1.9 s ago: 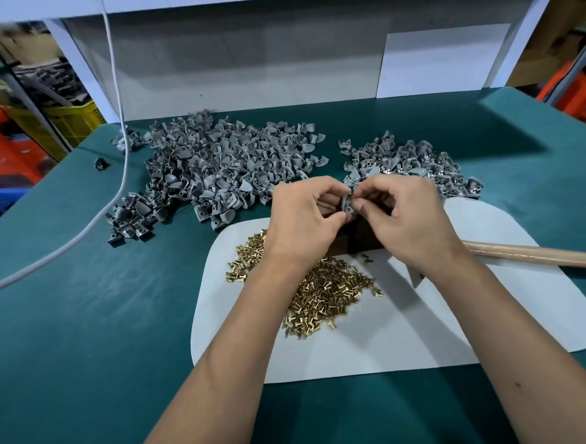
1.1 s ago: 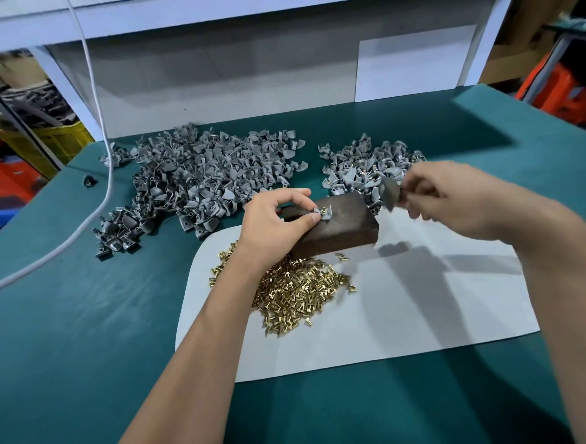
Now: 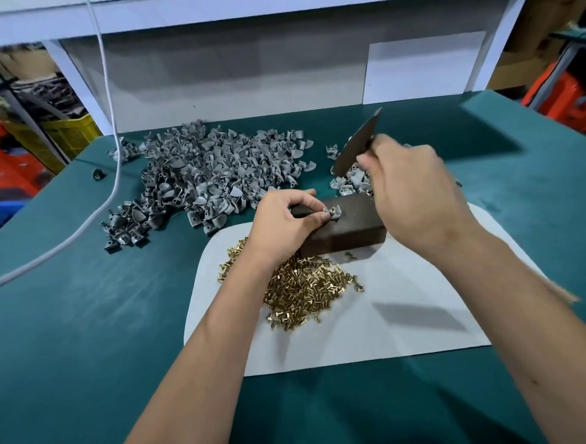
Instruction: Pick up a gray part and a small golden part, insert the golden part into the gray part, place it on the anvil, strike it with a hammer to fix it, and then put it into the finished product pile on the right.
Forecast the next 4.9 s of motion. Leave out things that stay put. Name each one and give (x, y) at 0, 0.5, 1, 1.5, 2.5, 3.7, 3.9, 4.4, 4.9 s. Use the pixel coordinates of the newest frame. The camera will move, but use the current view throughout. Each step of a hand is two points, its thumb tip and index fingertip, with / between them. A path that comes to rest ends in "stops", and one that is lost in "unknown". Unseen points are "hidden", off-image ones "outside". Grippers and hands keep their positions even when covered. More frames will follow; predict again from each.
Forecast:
wooden-handled hammer: (440, 201) (471, 214) (449, 238) (407, 219) (471, 262) stops
small gray plastic part: (335, 212) (334, 213) (334, 213) (331, 207) (389, 164) hidden hidden hidden hidden
small gray plastic part: hidden hidden hidden hidden (252, 197) (282, 185) (284, 182) (290, 176) (314, 185)
left hand: (326, 217)/(327, 214) (326, 217)/(326, 213) (325, 217)/(326, 215) (324, 211)/(328, 213) (263, 198)/(278, 192) (286, 196)/(275, 187) (291, 187)/(273, 174) (296, 187)/(289, 172) (318, 200)/(313, 178)
right hand: (357, 158)/(362, 167) (353, 176)/(362, 191) (351, 180)/(355, 192) (408, 232)/(425, 228) (374, 172)/(382, 161) (306, 273)/(312, 270) (300, 288)/(306, 282) (302, 274)/(310, 273) (325, 209)/(330, 210)

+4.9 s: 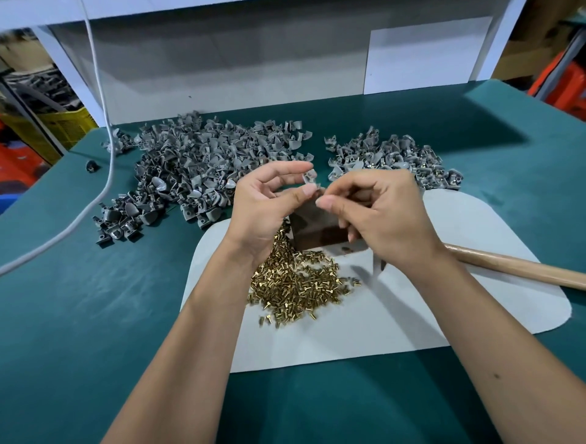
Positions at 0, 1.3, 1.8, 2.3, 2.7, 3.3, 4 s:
small gray plastic part: (309, 177) (331, 195) (331, 191) (330, 186) (337, 187) (342, 192) (347, 195)
small brass rivet: (320, 194) (336, 201) (335, 196) (334, 195) (342, 188) (346, 191) (349, 195)
left hand: (314, 193)/(309, 170) (332, 217)/(329, 192) (334, 213)/(330, 187) (326, 204)/(328, 183) (335, 204)/(331, 183) (339, 204)/(342, 194) (350, 210)/(350, 195)
right hand: (321, 202)/(326, 203) (342, 201)/(333, 176) (342, 198)/(340, 179) (345, 194)/(339, 190) (352, 186)/(349, 187) (355, 192)/(351, 194) (372, 185)/(359, 192)

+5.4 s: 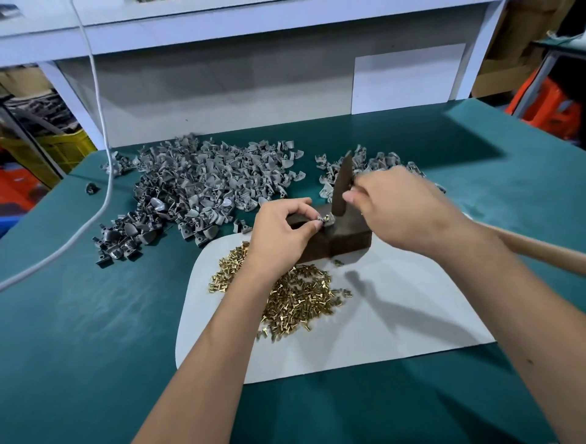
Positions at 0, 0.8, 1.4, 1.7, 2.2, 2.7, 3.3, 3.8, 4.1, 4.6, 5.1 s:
wooden-handled hammer: (476, 229) (427, 218) (433, 214) (449, 222) (469, 229) (425, 252) stops
small gray plastic part: (327, 220) (328, 219) (327, 220) (326, 220) (328, 224) (335, 224) (372, 172) hidden hidden hidden hidden
small gray plastic part: hidden hidden hidden hidden hidden hidden hidden (240, 223) (246, 222) (228, 204) (197, 188)
left hand: (318, 225)/(323, 221) (317, 224)/(322, 221) (317, 225)/(322, 221) (316, 224)/(321, 219) (321, 227)/(320, 225) (326, 229)/(329, 228) (245, 210)/(239, 207) (248, 228)/(253, 223) (250, 223)/(254, 210) (232, 200)/(239, 197) (203, 190)/(200, 196)
right hand: (348, 187)/(369, 205) (342, 173)/(352, 186) (346, 165)/(358, 180) (346, 165)/(358, 178) (390, 226)/(409, 224) (381, 223)/(381, 219) (360, 180)/(363, 164) (319, 207)/(309, 194) (335, 204)/(329, 199) (279, 216)/(269, 220) (228, 323)/(230, 320)

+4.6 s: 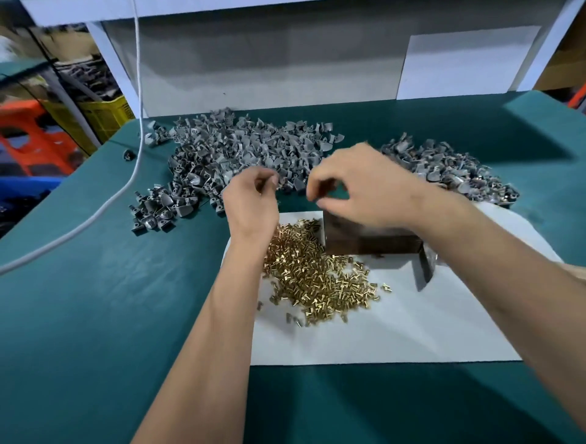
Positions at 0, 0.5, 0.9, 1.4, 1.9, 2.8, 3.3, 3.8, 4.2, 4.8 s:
small gray plastic part: (266, 183) (238, 164) (294, 173) (357, 193) (363, 197) (366, 201) (363, 196) (379, 185) (375, 189) (375, 193)
small brass rivet: hidden hidden (325, 209) (367, 190) (368, 198) (373, 203) (370, 199) (383, 188) (380, 192) (379, 197)
left hand: (271, 180)/(277, 177) (243, 166)/(240, 172) (308, 178)/(293, 160) (364, 207)/(363, 181) (369, 216)/(368, 187) (371, 215)/(366, 196) (373, 214)/(366, 189) (378, 204)/(368, 179) (372, 203)/(371, 188) (372, 208)/(373, 195)
right hand: (321, 201)/(310, 203) (261, 304)/(263, 301) (330, 210)/(317, 204) (375, 193)/(369, 183) (375, 196)/(372, 181) (380, 206)/(384, 197) (375, 199)/(374, 186) (391, 185)/(387, 184) (389, 185)/(385, 187) (387, 191)/(382, 192)

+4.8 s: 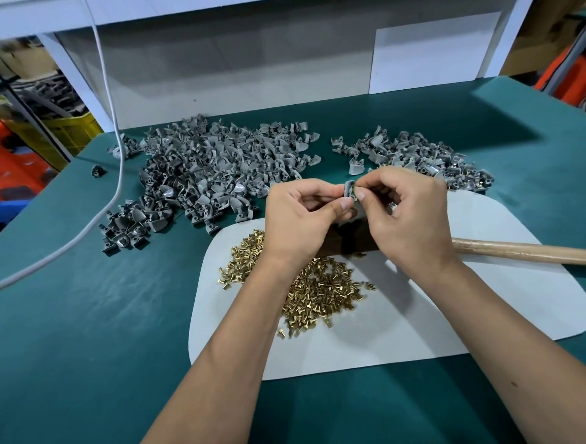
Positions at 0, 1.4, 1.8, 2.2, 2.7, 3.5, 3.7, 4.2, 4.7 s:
wooden-handled hammer: (490, 248) (537, 256) (557, 234) (542, 230) (533, 242) (536, 229) (511, 262) (557, 214) (540, 253)
small gray plastic part: (350, 190) (343, 209) (342, 208) (343, 210) (344, 209) (344, 210) (345, 210) (344, 209) (347, 203)
small brass rivet: (354, 194) (346, 208) (346, 205) (346, 209) (346, 209) (345, 209) (345, 208) (345, 207) hidden
left hand: (348, 206)/(348, 193) (342, 209)/(342, 203) (336, 211)/(341, 211) (339, 214)/(339, 211) (339, 213)/(341, 209) (339, 212)/(339, 208) (338, 213)/(339, 209) (338, 211)/(340, 207) (340, 201)/(346, 205)
right hand: (362, 188)/(357, 189) (418, 246)/(424, 247) (418, 196)/(429, 201) (382, 162)/(385, 167) (368, 168)/(378, 171) (368, 172)/(381, 182) (357, 184)/(370, 190) (377, 180)/(396, 188) (419, 250)/(433, 236)

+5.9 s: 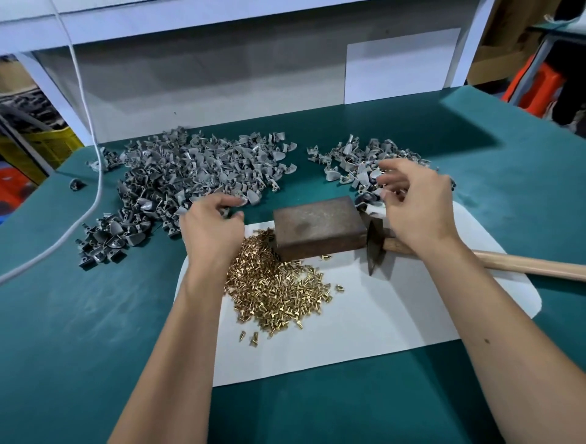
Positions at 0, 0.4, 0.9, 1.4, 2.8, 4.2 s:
small gray plastic part: hidden (231, 221) (214, 204) (229, 204) (215, 180) (310, 195)
small brass rivet: hidden hidden hidden hidden (246, 270) (314, 196)
left hand: (238, 210)/(240, 201) (236, 224)/(238, 212) (201, 208)/(219, 193) (217, 202)/(231, 193) (220, 191)/(218, 172) (310, 205)/(310, 196)
right hand: (387, 192)/(377, 163) (290, 226)/(287, 214) (235, 303)/(239, 288) (371, 206)/(352, 203) (246, 270)/(249, 270) (324, 188)/(320, 181)

